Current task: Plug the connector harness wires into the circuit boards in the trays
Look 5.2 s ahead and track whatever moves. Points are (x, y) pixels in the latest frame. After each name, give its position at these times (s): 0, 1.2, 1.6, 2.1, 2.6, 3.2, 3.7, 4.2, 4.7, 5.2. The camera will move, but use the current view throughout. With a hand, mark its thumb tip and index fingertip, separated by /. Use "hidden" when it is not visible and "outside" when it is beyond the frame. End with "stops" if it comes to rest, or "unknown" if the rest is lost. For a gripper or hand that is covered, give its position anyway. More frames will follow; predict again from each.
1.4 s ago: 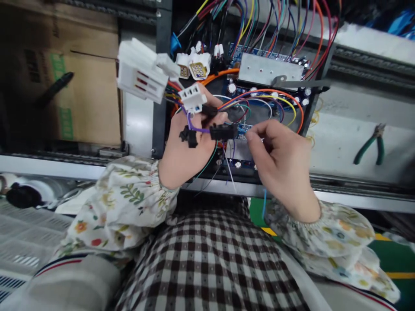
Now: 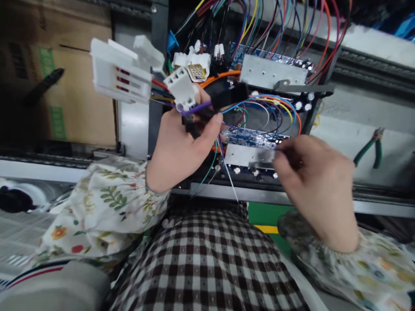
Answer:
wire harness with white connectors: (191, 95) (182, 106) (184, 115) (184, 112) (185, 109) (185, 106) (189, 117) (198, 115) (186, 117) (193, 110)
left hand: (224, 119)/(220, 115) (219, 114)/(211, 114) (219, 115)/(214, 111) (222, 114)/(212, 112) (220, 115)/(211, 112) (218, 116)/(210, 111) (226, 116)/(218, 113) stops
right hand: (267, 154)/(263, 153) (236, 132)/(235, 132) (230, 130)/(226, 130) (230, 131)/(226, 132) (230, 131)/(228, 133) (224, 140)/(232, 141) (285, 136)/(286, 137) (283, 134)/(282, 136) (262, 152)/(259, 149) (263, 136)/(265, 139)

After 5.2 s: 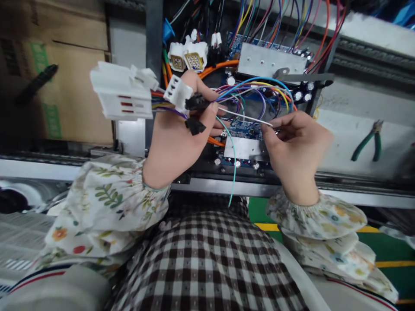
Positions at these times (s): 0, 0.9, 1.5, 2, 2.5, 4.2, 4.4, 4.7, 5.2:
wire harness with white connectors: (191, 102) (185, 101) (194, 99) (193, 100) (189, 105) (179, 104) (180, 133) (177, 131) (177, 122)
wire harness with black connectors: hidden hidden hidden hidden hidden hidden (350, 165) (350, 165) (338, 158)
left hand: (223, 107)/(216, 103) (222, 101)/(214, 102) (214, 114)/(216, 105) (219, 107)/(212, 105) unknown
right hand: (263, 129)/(266, 131) (239, 149)/(240, 146) (261, 131)/(262, 133) (261, 132)/(260, 134) (229, 106)/(215, 110) unknown

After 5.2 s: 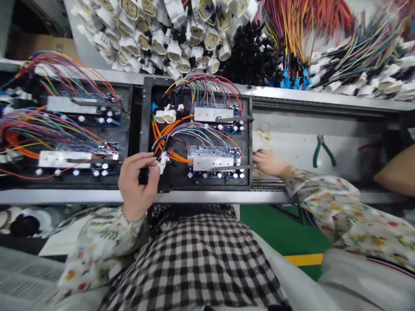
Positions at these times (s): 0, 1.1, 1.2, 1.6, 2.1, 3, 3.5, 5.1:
wire harness with white connectors: (162, 150) (166, 161) (166, 161) (166, 161) (166, 161) (166, 161) hidden hidden
wire harness with black connectors: (254, 161) (157, 193) (148, 156) (155, 136) (83, 131) (152, 122) (140, 131) (155, 134)
left hand: (158, 167)/(158, 161) (200, 184)/(200, 181) (185, 156)/(186, 154) (177, 137)/(173, 139) (168, 138)/(168, 136) (174, 133)/(176, 141) (177, 139)/(178, 145) (176, 137)/(179, 140)
right hand: (254, 164)/(252, 167) (208, 186)/(209, 186) (218, 185)/(219, 187) (233, 175)/(232, 171) (184, 144)/(180, 143) (214, 151)/(217, 153) (204, 151)/(210, 151) (202, 162)/(206, 158)

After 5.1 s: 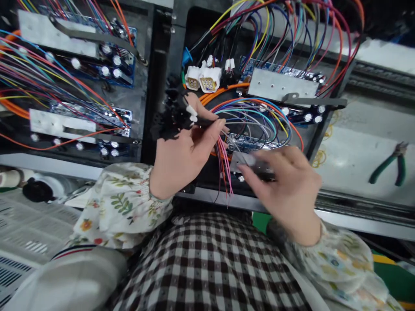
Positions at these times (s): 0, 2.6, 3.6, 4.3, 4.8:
right hand: (247, 165)/(253, 160) (257, 149)/(259, 150) (245, 148)/(251, 150) (261, 149)/(261, 149) (256, 151)/(259, 154)

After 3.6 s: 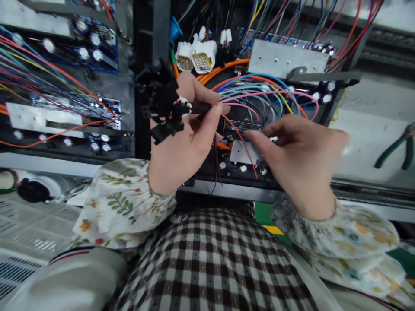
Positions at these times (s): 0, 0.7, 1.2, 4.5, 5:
wire harness with black connectors: (196, 108) (191, 114) (191, 112) (195, 111) (223, 125)
left hand: (226, 108)/(217, 107) (222, 110)/(228, 112) (221, 104)/(222, 109) (221, 109)/(223, 116) (209, 134)/(235, 103)
right hand: (247, 134)/(254, 137) (264, 135)/(264, 136) (259, 138)/(263, 141) (298, 156)/(294, 157) (299, 136)/(302, 139)

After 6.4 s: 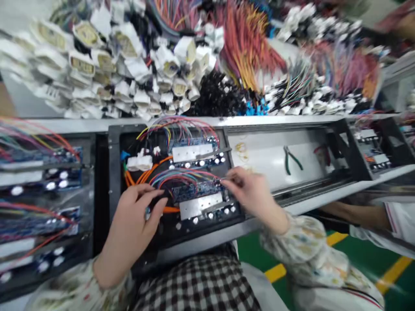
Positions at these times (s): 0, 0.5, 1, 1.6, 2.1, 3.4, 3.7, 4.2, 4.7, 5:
wire harness with black connectors: (159, 197) (157, 203) (150, 198) stops
wire harness with blue connector: hidden (261, 93) (232, 131) (167, 217) (152, 222) (143, 223) (137, 219) (139, 215) (140, 217) (145, 215)
left hand: (165, 199)/(163, 191) (160, 191)/(160, 191) (208, 259)/(214, 245) (179, 218)/(180, 221) (163, 219)/(160, 218) (159, 214)/(157, 220) (160, 201)/(163, 205) (161, 206)/(152, 206) (159, 207)/(142, 210) (159, 201)/(140, 206)
right hand: (228, 172)/(230, 173) (259, 90)/(264, 90) unknown

